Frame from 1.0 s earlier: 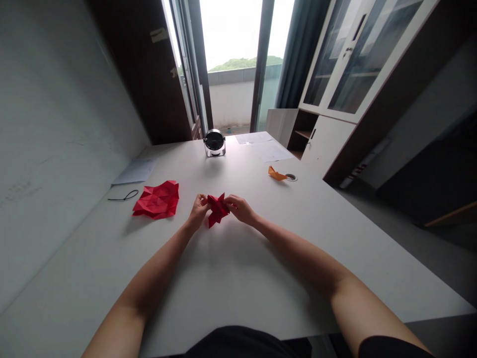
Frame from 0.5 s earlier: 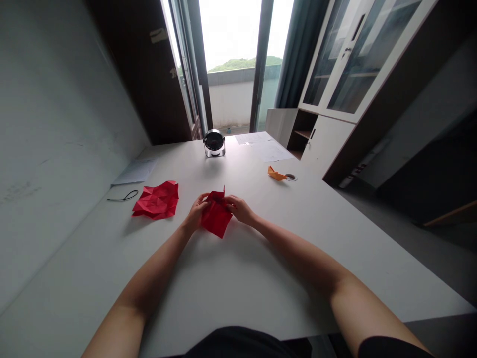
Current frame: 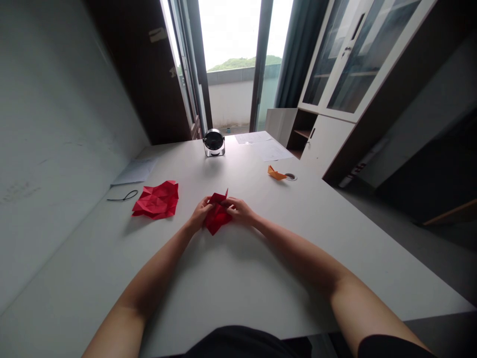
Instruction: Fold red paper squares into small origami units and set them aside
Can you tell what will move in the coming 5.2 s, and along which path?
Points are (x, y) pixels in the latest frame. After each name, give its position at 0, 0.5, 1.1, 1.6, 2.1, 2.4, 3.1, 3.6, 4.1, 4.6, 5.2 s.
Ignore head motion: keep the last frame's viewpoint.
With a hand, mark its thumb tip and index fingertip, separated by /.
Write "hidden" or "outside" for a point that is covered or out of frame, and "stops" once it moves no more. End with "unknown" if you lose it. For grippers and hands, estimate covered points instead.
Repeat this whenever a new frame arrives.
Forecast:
creased red origami paper: (217, 213) (218, 215) (219, 207) (218, 203) (219, 207) (221, 208) (219, 210) (219, 211) stops
left hand: (215, 205)/(217, 199) (215, 204)/(219, 197) (208, 197)/(214, 198) (206, 196)/(211, 194) (209, 197)/(218, 195) stops
right hand: (228, 210)/(221, 206) (227, 206)/(223, 202) (234, 201)/(230, 200) (234, 200)/(230, 200) (230, 202)/(231, 203) (229, 203)/(230, 204) (228, 204)/(227, 204) (228, 204)/(225, 197) (228, 203)/(231, 205) stops

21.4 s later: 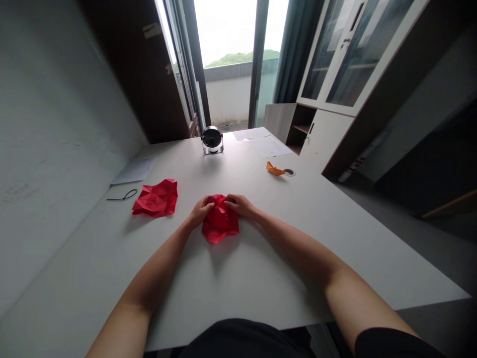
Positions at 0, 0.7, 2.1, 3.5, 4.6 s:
left hand: (216, 204)/(217, 201) (216, 204)/(217, 202) (217, 205)/(218, 202) (217, 205)/(218, 203) (208, 198)/(207, 200)
right hand: (225, 203)/(228, 206) (225, 203)/(229, 206) (225, 204)/(229, 206) (226, 204)/(229, 206) (232, 193)/(236, 197)

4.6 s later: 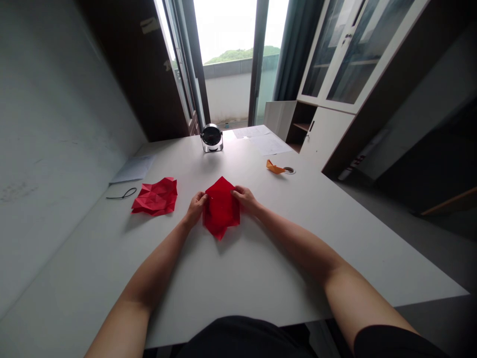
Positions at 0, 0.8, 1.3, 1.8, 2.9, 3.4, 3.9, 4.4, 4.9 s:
creased red origami paper: (221, 208) (226, 199) (224, 197) (222, 195) (215, 195) (218, 194) (217, 196) stops
left hand: (208, 196)/(207, 198) (219, 207)/(213, 197) (210, 200)/(211, 202) (205, 195)/(204, 192) (205, 193)/(205, 201) (206, 194)/(208, 199) (204, 193)/(207, 198) (199, 192)/(203, 194) (197, 191)/(202, 193)
right hand: (232, 192)/(235, 195) (237, 185)/(237, 189) (237, 186)/(238, 190) (239, 185)/(241, 189) (236, 188)/(241, 189) (237, 194)/(235, 190) (234, 193)/(229, 186) (232, 198)/(233, 193) (231, 190)/(232, 198)

